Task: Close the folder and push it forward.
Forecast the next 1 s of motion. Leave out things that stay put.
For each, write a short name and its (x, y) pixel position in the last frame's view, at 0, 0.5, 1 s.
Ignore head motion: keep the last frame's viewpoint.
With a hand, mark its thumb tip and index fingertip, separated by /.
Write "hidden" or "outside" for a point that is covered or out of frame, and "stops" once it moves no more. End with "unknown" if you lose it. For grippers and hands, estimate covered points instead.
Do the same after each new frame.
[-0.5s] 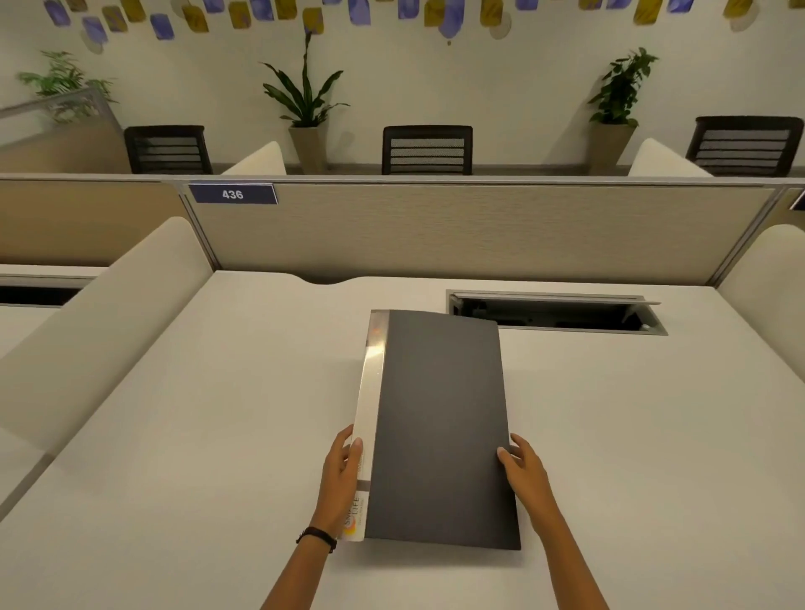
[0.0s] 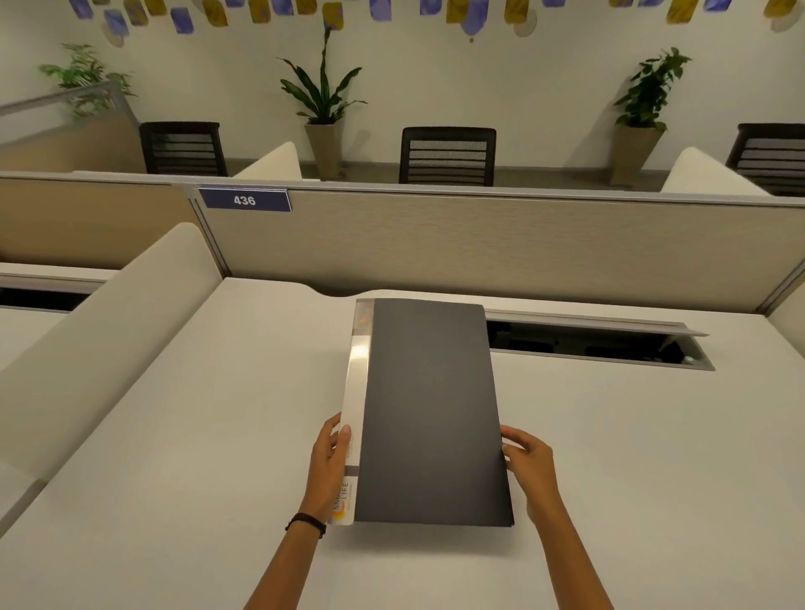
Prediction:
dark gray folder with silver spine: (423, 407) (410, 376) (405, 352)
left hand: (347, 431)/(345, 416) (356, 385)/(361, 386) (347, 361)/(342, 354)
right hand: (503, 444)/(497, 429) (475, 400)/(471, 392) (457, 379)/(458, 368)

